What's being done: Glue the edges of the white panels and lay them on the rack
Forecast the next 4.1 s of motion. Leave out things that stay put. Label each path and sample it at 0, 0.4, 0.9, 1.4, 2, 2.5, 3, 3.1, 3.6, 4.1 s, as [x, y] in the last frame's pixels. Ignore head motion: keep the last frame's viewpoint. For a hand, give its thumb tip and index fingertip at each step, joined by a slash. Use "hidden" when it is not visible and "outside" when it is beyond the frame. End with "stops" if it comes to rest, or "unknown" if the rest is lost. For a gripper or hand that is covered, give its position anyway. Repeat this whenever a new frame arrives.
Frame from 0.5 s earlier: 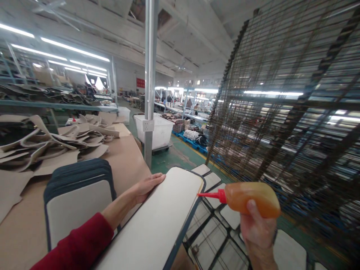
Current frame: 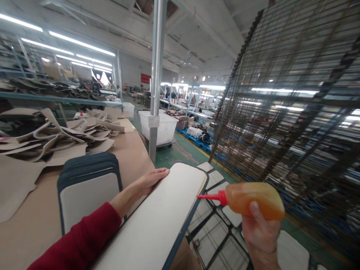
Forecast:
white panel with dark border: [159, 220] [159, 221] [155, 222] [154, 222] [162, 216] [166, 213] [165, 207] [165, 206] [162, 199] [161, 191]
amber glue bottle with red nozzle: [251, 200] [249, 202] [245, 206] [241, 210] [242, 216] [242, 218] [242, 220] [242, 220] [241, 220] [244, 224]
left hand: [173, 172]/[170, 176] [173, 172]/[170, 175] [172, 170]/[171, 172] [171, 168]/[170, 168] [173, 164]/[175, 165] [172, 161]/[176, 161] [168, 159]/[172, 160] [167, 159]/[172, 159] [163, 158]/[166, 158] [155, 156]/[159, 156]
right hand: [251, 199]/[257, 192] [247, 201]/[254, 193] [243, 205]/[250, 197] [240, 209]/[247, 200] [241, 216]/[246, 204] unknown

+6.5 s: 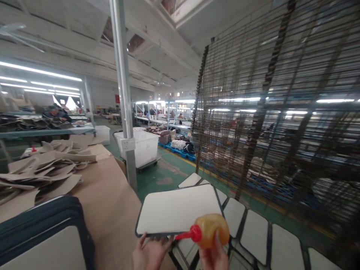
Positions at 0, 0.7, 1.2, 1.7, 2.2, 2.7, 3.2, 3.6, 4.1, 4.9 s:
white panel with dark border: [180, 211] hidden hidden [163, 231] [152, 254] [152, 263] [150, 261] [149, 260] [148, 257] [164, 251]
amber glue bottle with red nozzle: [210, 230] hidden hidden [254, 251] [261, 209] [262, 214] [267, 223] [270, 231] [277, 238] [281, 241]

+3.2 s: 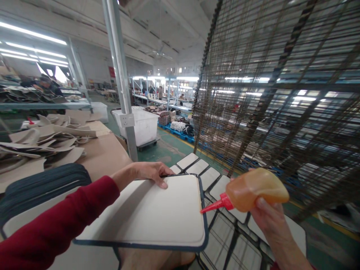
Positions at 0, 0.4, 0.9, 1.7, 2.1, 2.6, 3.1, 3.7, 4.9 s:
white panel with dark border: [151, 212] [150, 212] [149, 210] [162, 207] [161, 206] [158, 211] [161, 212] [166, 207] [165, 189]
amber glue bottle with red nozzle: [254, 190] [256, 195] [260, 200] [262, 203] [253, 200] [244, 200] [242, 204] [243, 212] [229, 224]
left hand: [169, 190]/[179, 189] [166, 189]/[178, 188] [165, 186]/[175, 184] [171, 179]/[178, 177] [172, 177]/[176, 176] [170, 173]/[172, 174] [170, 171]/[170, 171] [172, 166]/[171, 168] [166, 159]/[163, 159]
right hand: [255, 194]/[257, 172] [257, 198]/[255, 174] [257, 202]/[260, 183] [254, 200]/[269, 198] [246, 199]/[260, 196] [238, 201]/[246, 194] [239, 208]/[246, 198] [232, 218]/[236, 223] [232, 223]/[228, 212]

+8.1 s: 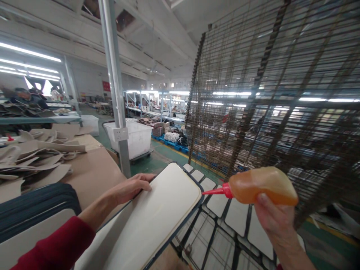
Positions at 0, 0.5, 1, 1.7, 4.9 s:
white panel with dark border: [146, 219] [158, 222] [160, 224] [159, 223] [185, 225]
amber glue bottle with red nozzle: [260, 187] [233, 192] [209, 220] [209, 204] hidden
left hand: [151, 193]/[164, 185] [165, 188]/[171, 181] [163, 187]/[165, 180] [166, 189]/[169, 184] [185, 234]/[185, 232]
right hand: [257, 190]/[267, 175] [231, 195]/[240, 183] [210, 219]/[220, 201] [202, 213]/[214, 200] unknown

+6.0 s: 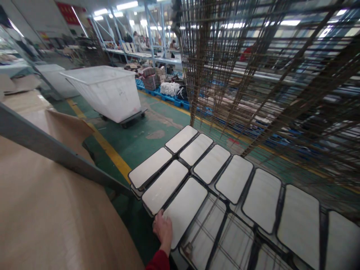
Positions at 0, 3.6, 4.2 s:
white panel with dark border: [183, 210] [184, 225] hidden
left hand: [164, 216]/[163, 209] [205, 209]/[206, 196] unknown

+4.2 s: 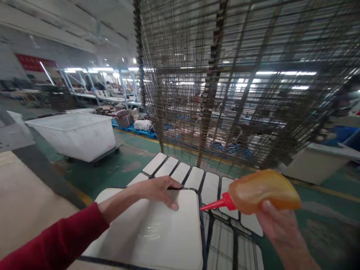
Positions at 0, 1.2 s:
white panel with dark border: [149, 229] [150, 239]
amber glue bottle with red nozzle: [261, 193] [277, 206]
left hand: [179, 213]/[185, 199] [185, 225]/[193, 207]
right hand: [259, 198]/[264, 182] [276, 211]/[282, 195]

